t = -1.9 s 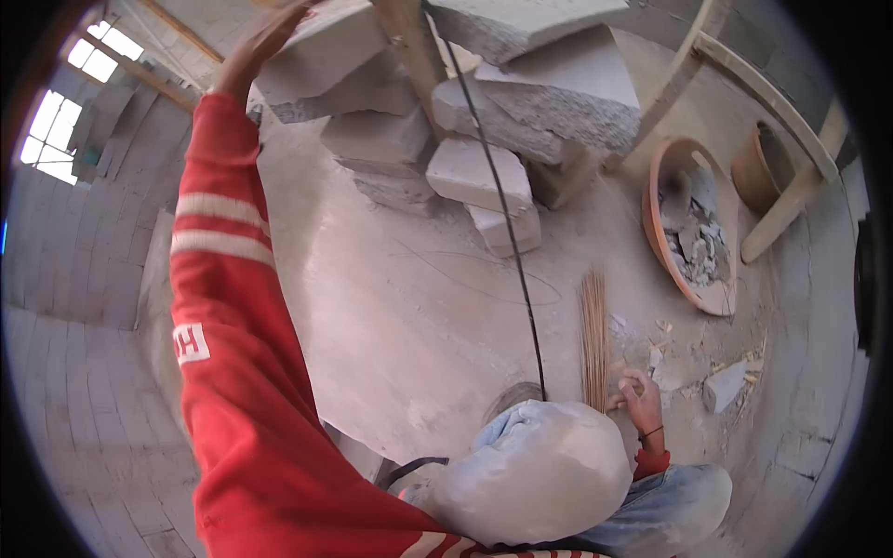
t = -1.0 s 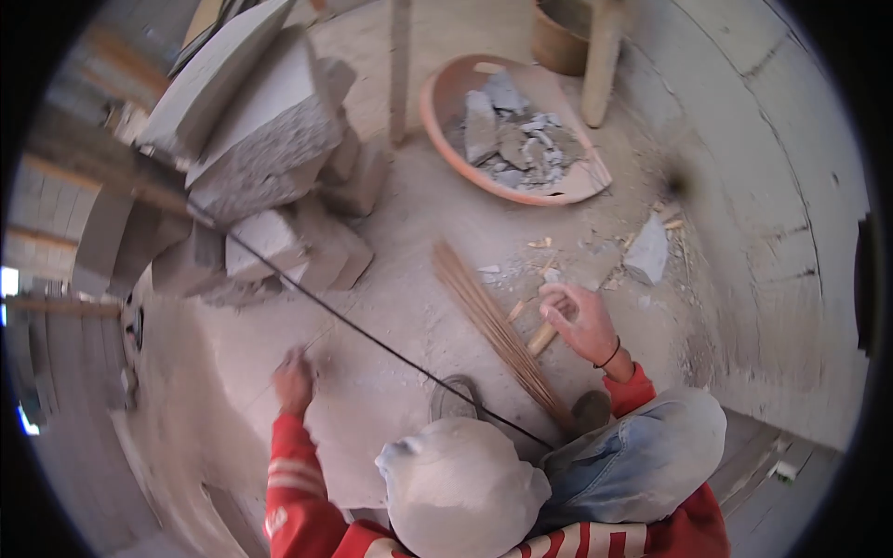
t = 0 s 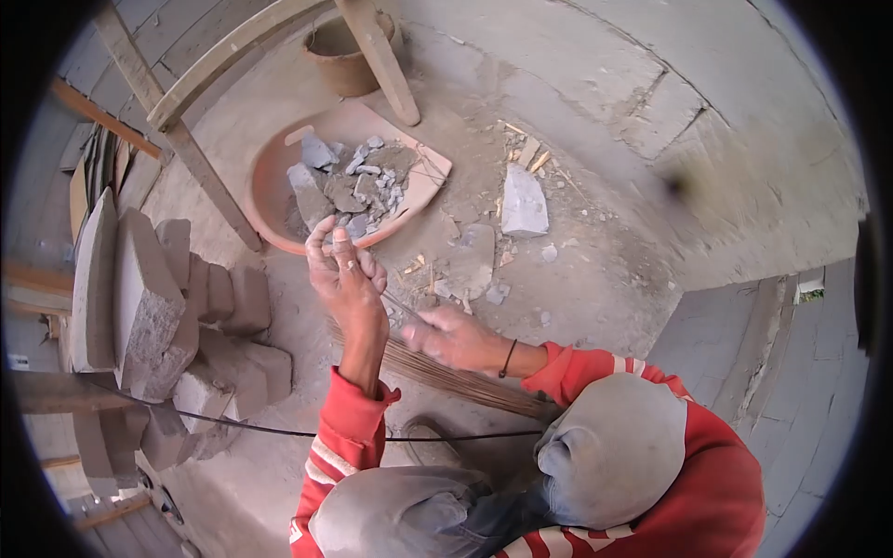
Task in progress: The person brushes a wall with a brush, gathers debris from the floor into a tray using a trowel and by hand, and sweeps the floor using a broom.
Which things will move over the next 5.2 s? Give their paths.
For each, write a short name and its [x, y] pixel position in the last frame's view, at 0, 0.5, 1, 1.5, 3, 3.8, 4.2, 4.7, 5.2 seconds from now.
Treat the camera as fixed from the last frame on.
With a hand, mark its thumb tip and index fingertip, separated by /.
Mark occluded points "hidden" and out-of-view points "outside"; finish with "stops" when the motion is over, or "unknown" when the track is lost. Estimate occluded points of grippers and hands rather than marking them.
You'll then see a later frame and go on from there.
metal trowel with wooden handle: [469, 272] [469, 272] [467, 283] [457, 302] [724, 220] [645, 271] [652, 264] [705, 255] [651, 266]
broken pink plastic tray: [349, 181] [345, 182] [348, 200] [359, 196] stops
thin bent wire: [398, 303] [440, 188] stops
left hand: [339, 229]/[336, 223] [321, 230]/[320, 236] [304, 258]/[292, 252] [425, 374]/[436, 345] [424, 374]/[435, 346] [452, 403]/[475, 349] [469, 371]/[472, 356] [462, 388]/[471, 358] [463, 374]/[470, 350]
right hand: [407, 325]/[407, 326] [428, 277]/[440, 261] [458, 347]/[459, 318] [507, 371]/[515, 339] [710, 271]/[724, 257] [668, 309]/[676, 295] [675, 313]/[682, 299] [683, 298]/[695, 285] [674, 310]/[679, 296]

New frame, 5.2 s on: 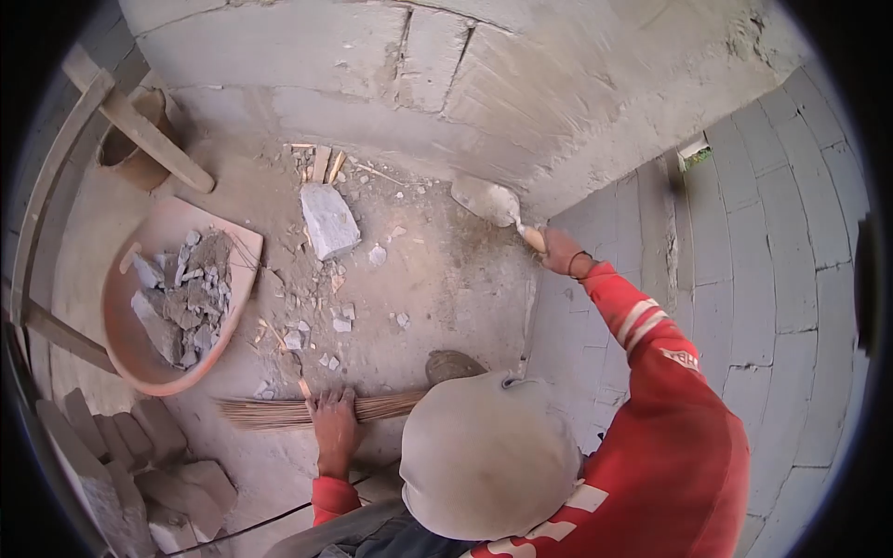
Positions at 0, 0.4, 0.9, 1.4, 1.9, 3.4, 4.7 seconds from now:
metal trowel with wooden handle: [500, 211] [523, 197] [527, 216] [524, 227] [563, 215] [547, 222] hidden
stick broom: [342, 410] [342, 410] [342, 410] [342, 410] [340, 414] [320, 410] [209, 316]
left hand: [354, 411]/[347, 387] [360, 424]/[350, 394] [360, 425]/[349, 396] [362, 428]/[351, 396] [362, 426]/[351, 402] [314, 420]/[306, 403] [242, 336]/[247, 301]
right hand: [540, 246]/[539, 230] [548, 233]/[552, 218] [551, 254]/[552, 235] [545, 266]/[547, 246] [574, 270]/[580, 250] [578, 259]/[577, 240] [325, 374]/[301, 313]

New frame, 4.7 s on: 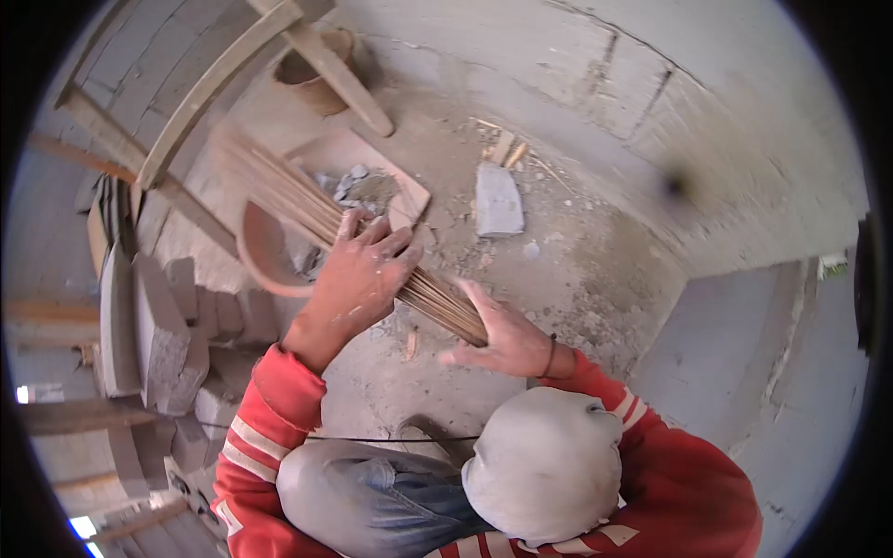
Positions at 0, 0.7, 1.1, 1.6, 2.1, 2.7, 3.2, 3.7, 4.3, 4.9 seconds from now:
stick broom: [370, 251] [622, 362] [631, 381] [533, 333] [586, 340] [542, 332] [572, 294] [548, 214] [533, 203] [578, 286]
broken pink plastic tray: [332, 212] [332, 212] [332, 212] [332, 212] [332, 212] [331, 217] [328, 248] [328, 251] [326, 251] [333, 246]
white wedge-shaped block chunk: [498, 201] [498, 201] [495, 199] [451, 184] [302, 214] [314, 289] stops
long tapered wood strip: [502, 148] [502, 148] [502, 148] [502, 148] [502, 148] [502, 148] [502, 148] [502, 148] [488, 232] [487, 232]
left hand: [390, 277]/[408, 250] [491, 237]/[510, 170] [496, 237]/[512, 213] [458, 205]/[451, 181] [319, 252]/[318, 233] [313, 278]/[302, 277] [272, 317]/[255, 312] [275, 321]/[259, 317] stops
right hand: [453, 340]/[453, 279] [591, 433]/[616, 418] [593, 446]/[622, 431] [534, 427]/[564, 400] [555, 410]/[583, 386] [546, 416]/[568, 385] [600, 368]/[610, 332] [603, 271]/[595, 232] [605, 263]/[595, 223] [583, 373]/[599, 340]

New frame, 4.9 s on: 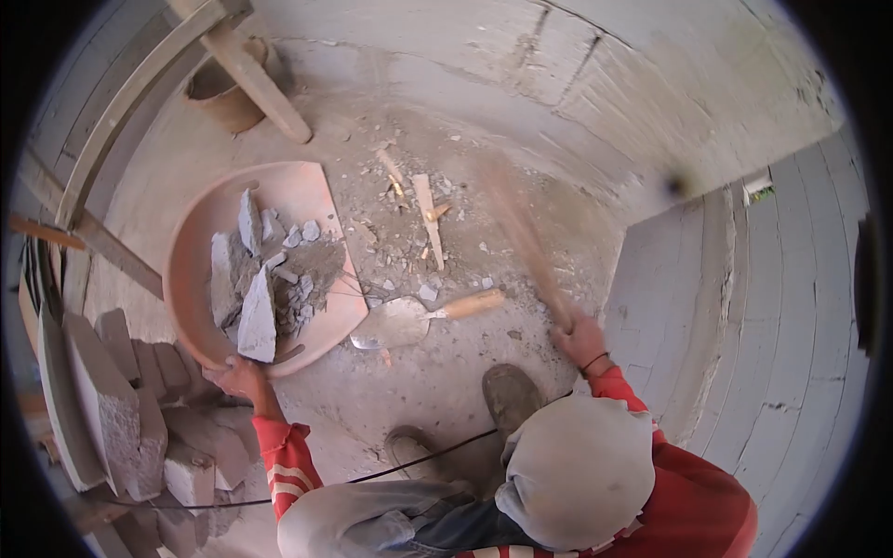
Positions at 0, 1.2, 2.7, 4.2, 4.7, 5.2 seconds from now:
metal trowel with wooden handle: [419, 317] [529, 208] [585, 227] [521, 279] [534, 322] [596, 264]
stick broom: [530, 251] [376, 329] stops
right hand: [557, 333]/[563, 298] [559, 272]/[577, 244] [592, 255]/[603, 243] [525, 331]/[532, 322] [517, 372]/[528, 354] [568, 284]/[575, 284]

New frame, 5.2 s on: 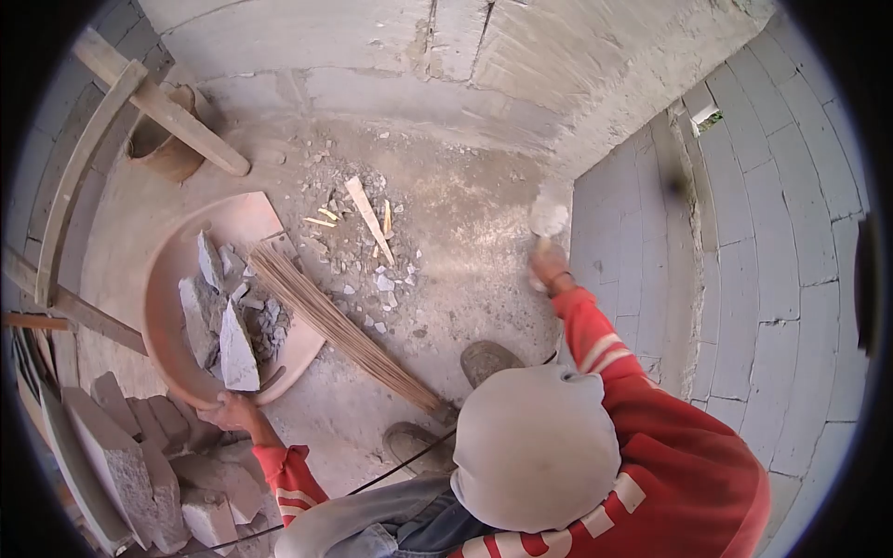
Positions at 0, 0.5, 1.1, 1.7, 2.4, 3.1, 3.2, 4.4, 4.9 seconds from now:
metal trowel with wooden handle: [548, 223] [491, 202] [472, 222] [448, 189] [449, 171] [519, 189] [544, 199] [476, 179] [508, 203]
right hand: [525, 249]/[533, 248] [473, 232]/[477, 237] [494, 270]/[497, 243] [474, 229]/[470, 211] [474, 215]/[476, 201] [525, 224]/[530, 214] [539, 226]/[537, 229] [498, 234]/[498, 204] [523, 247]/[529, 225]

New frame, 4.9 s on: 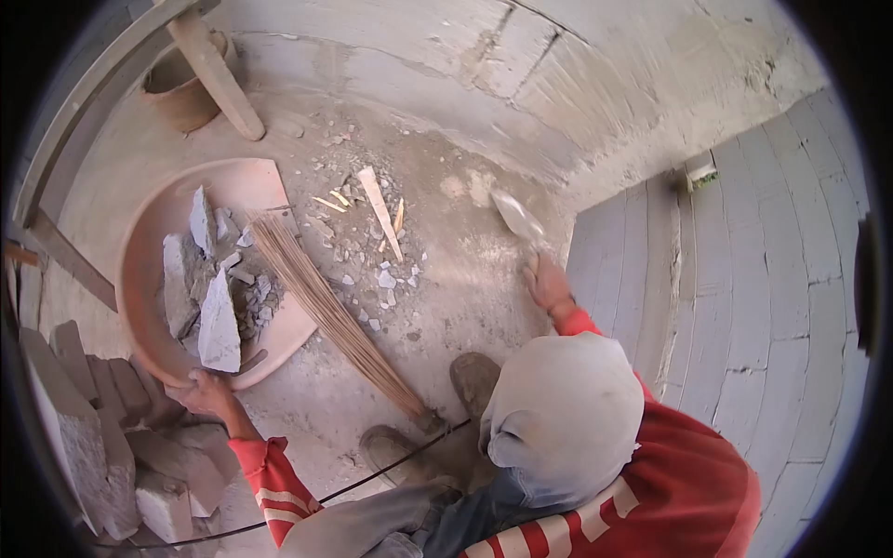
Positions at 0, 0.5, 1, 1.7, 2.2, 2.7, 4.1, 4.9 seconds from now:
metal trowel with wooden handle: [520, 223] [509, 183] [438, 130] [382, 114] [389, 100] [365, 146] [390, 229] [451, 155]
long tapered wood strip: [380, 211] [380, 211] [380, 211] [380, 211] [380, 211] [380, 211] [369, 238] [334, 253]
right hand: [528, 267]/[535, 247] [516, 212]/[529, 202] [466, 179]/[468, 151] [411, 129]/[408, 121] [412, 128]/[417, 115] [401, 166]/[381, 152] [384, 244]/[388, 246] [471, 192]/[467, 176]

